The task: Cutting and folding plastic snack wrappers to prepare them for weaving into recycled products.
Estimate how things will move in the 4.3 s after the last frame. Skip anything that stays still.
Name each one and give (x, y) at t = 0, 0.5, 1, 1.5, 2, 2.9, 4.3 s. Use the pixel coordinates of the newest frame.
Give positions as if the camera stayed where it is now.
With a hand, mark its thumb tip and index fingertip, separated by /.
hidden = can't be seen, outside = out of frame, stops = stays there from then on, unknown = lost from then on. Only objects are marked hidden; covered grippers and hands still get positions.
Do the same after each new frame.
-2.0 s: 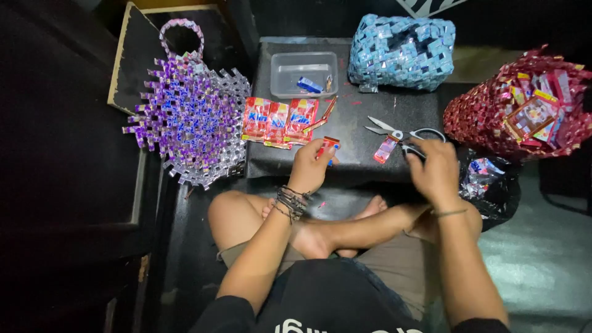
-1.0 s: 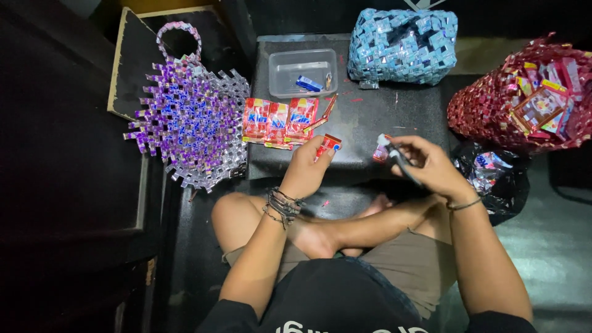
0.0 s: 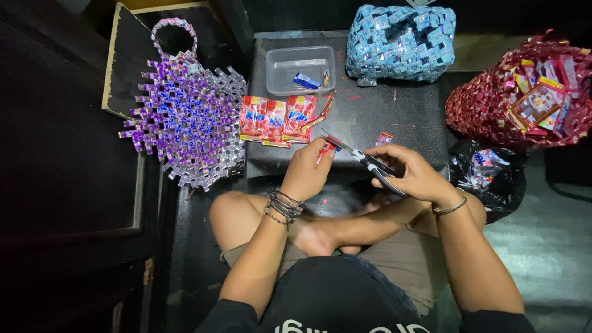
scissors with black and grey handles: (367, 161) (366, 162) (366, 163) (367, 163) (370, 162) (411, 136) (404, 132)
small red and blue wrapper piece with silver lining: (328, 149) (328, 149) (329, 148) (330, 149) (333, 150) (334, 138) (341, 142)
left hand: (328, 155)/(330, 155) (327, 154)/(330, 156) (328, 155)/(329, 158) (329, 156)/(330, 157) (332, 155)/(332, 156) (336, 142)/(336, 145) (346, 178)/(338, 146)
right hand: (366, 187)/(362, 155) (366, 187)/(363, 156) (366, 188)/(362, 156) (366, 187)/(363, 157) (370, 184)/(366, 157) (411, 156)/(421, 130) (355, 142)/(358, 139)

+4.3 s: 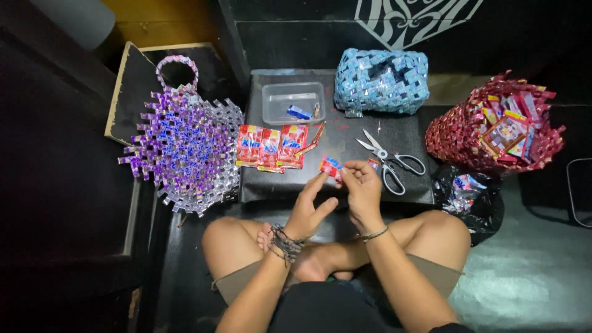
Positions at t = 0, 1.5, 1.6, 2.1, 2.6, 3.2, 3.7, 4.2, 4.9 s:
small red and blue wrapper piece with silver lining: (331, 168) (323, 173) (322, 173) (325, 181) (326, 179) (327, 175) (329, 175) (312, 167) (326, 163)
left hand: (337, 201)/(329, 172) (322, 181)/(321, 185) (323, 181)/(321, 186) (325, 173)/(322, 182) (320, 171)/(320, 183) (317, 176)/(316, 170) (327, 180)/(334, 188) (316, 165)/(320, 171) (324, 169)/(331, 172)
right hand: (343, 169)/(346, 165) (330, 186)/(333, 178) (330, 185)/(334, 178) (333, 184)/(335, 178) (339, 181)/(338, 177) (333, 184)/(336, 177) (328, 184)/(327, 188) (370, 183)/(368, 173) (401, 179)/(398, 155)

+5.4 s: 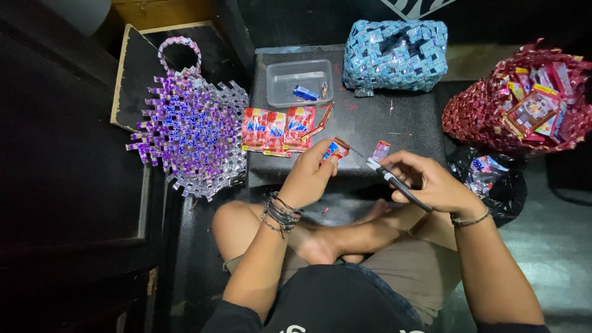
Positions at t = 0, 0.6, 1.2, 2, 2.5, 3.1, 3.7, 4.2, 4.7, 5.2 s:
scissors with black and grey handles: (384, 172) (380, 173) (382, 172) (404, 145) stops
small red and blue wrapper piece with silver lining: (337, 150) (339, 153) (341, 152) (327, 150) (339, 146) (338, 161) (340, 168) (341, 165) (337, 170) (338, 171)
left hand: (335, 155)/(339, 166) (334, 160)/(339, 170) (335, 161)/(342, 166) (334, 156)/(335, 145) (351, 172)/(339, 139) (335, 174)/(335, 169) (326, 168)/(329, 166) (334, 172)/(334, 164) (330, 165)/(329, 175) (333, 159)/(329, 170)
right hand: (388, 198)/(380, 166) (384, 198)/(378, 168) (386, 193)/(381, 170) (406, 171)/(416, 143) (341, 162)/(351, 141) (345, 169)/(347, 157) (337, 175)/(345, 156) (350, 168)/(347, 162) (338, 173)/(338, 176) (348, 172)/(344, 178)

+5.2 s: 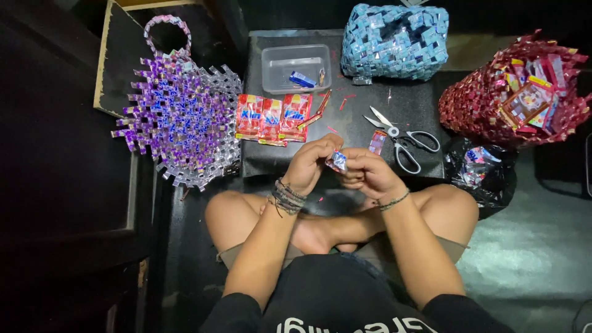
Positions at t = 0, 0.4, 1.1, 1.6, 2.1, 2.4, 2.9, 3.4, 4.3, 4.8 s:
small red and blue wrapper piece with silver lining: (338, 162) (334, 164) (344, 165) (346, 172) (339, 162) (334, 165) (337, 157) (336, 144) (340, 144) (331, 146)
left hand: (333, 149)/(328, 161) (330, 152)/(324, 164) (333, 158)/(339, 159) (341, 167)/(338, 172) (331, 153)/(333, 165) (322, 160)/(325, 165) (330, 147)/(343, 144) (345, 149)/(339, 146) (345, 151)/(340, 155) (324, 146)/(327, 153)
right hand: (347, 162)/(343, 168) (346, 159)/(344, 168) (355, 156)/(349, 167) (351, 167)/(351, 173) (344, 168)/(345, 169) (343, 169)/(348, 176) (345, 158)/(351, 168) (349, 143)/(347, 152) (345, 141)/(345, 150) (351, 146)/(346, 147)

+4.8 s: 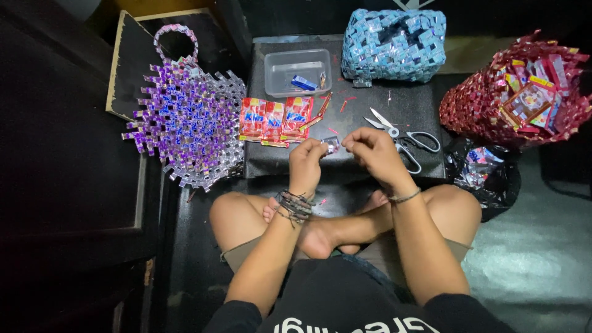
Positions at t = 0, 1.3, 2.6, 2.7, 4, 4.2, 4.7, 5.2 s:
small red and blue wrapper piece with silver lining: (330, 145) (334, 150) (338, 151) (338, 149) (340, 148) (342, 148) (347, 149) (341, 150)
left hand: (323, 145)/(326, 151) (332, 148)/(330, 150) (341, 152)/(337, 155) (338, 152)/(334, 154) (338, 156)/(336, 147) (338, 158)/(337, 145) (340, 161)/(346, 149) (338, 157)/(339, 158)
right hand: (349, 145)/(344, 146) (344, 153)/(339, 152) (349, 144)/(347, 153) (347, 143)/(348, 153) (345, 156)/(347, 156) stops

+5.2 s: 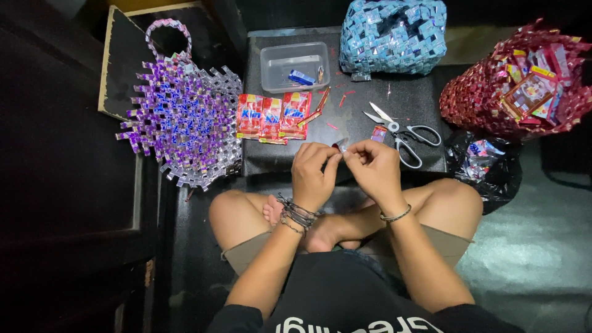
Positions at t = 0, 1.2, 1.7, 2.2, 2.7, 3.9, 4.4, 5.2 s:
small red and blue wrapper piece with silver lining: (341, 146) (343, 149) (341, 152) (332, 147) (330, 154) (329, 147) (338, 154) (342, 151)
left hand: (338, 154)/(339, 155) (340, 155)/(339, 158) (337, 159)/(335, 162) (326, 149)/(328, 152) (324, 152)/(324, 157) (325, 150)/(324, 150) (338, 154)/(338, 158) (337, 153)/(338, 154)
right hand: (348, 156)/(348, 153) (343, 150)/(343, 154) (345, 155)/(352, 159) (334, 157)/(342, 151) (345, 157)/(342, 154) (335, 162)/(332, 155) (339, 169)/(340, 174) (345, 159)/(352, 138)

